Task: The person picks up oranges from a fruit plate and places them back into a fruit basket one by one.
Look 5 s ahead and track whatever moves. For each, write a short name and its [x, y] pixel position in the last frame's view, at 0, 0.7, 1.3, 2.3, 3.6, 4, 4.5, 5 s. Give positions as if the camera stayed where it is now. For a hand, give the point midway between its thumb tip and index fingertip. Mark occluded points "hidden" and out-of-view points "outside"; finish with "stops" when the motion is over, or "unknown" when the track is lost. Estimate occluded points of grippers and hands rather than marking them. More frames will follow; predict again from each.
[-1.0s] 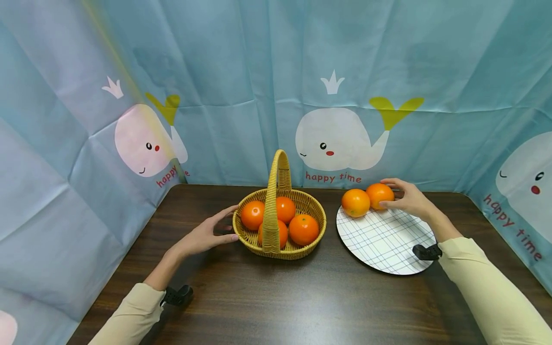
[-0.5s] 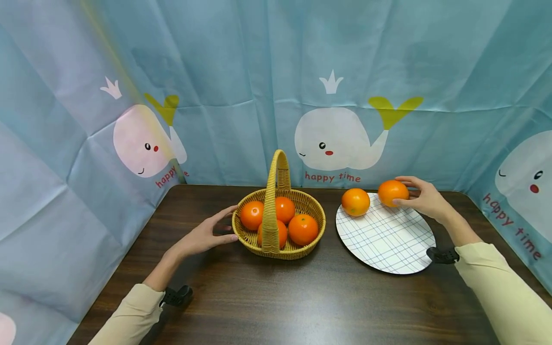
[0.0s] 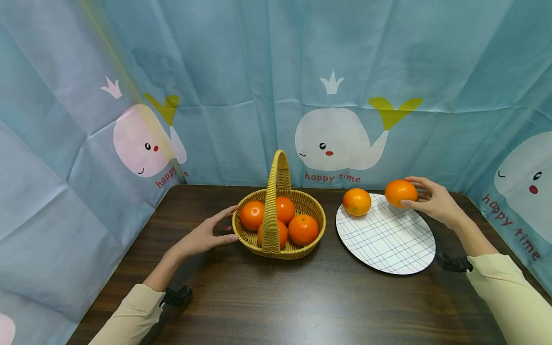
orange: [401, 194] [387, 190] [369, 187] [329, 188] [306, 204] stops
right hand: [401, 191] [387, 188] [370, 185] [328, 186] [327, 187] [352, 187] [361, 194] [354, 199]

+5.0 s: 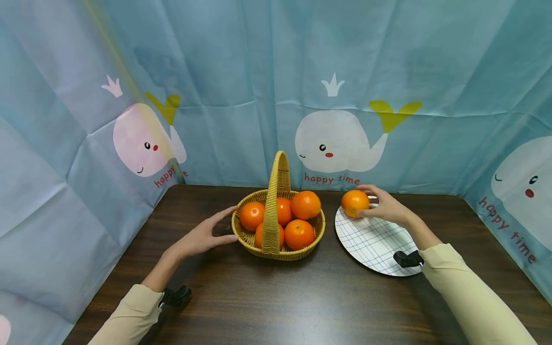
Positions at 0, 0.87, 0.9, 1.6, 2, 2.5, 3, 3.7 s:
orange: [355, 203] [356, 203] [356, 203] [351, 198] [339, 201] [317, 207] [299, 208] [293, 208]
right hand: [354, 201] [355, 201] [355, 201] [351, 198] [339, 201] [316, 208] [297, 209] [291, 207]

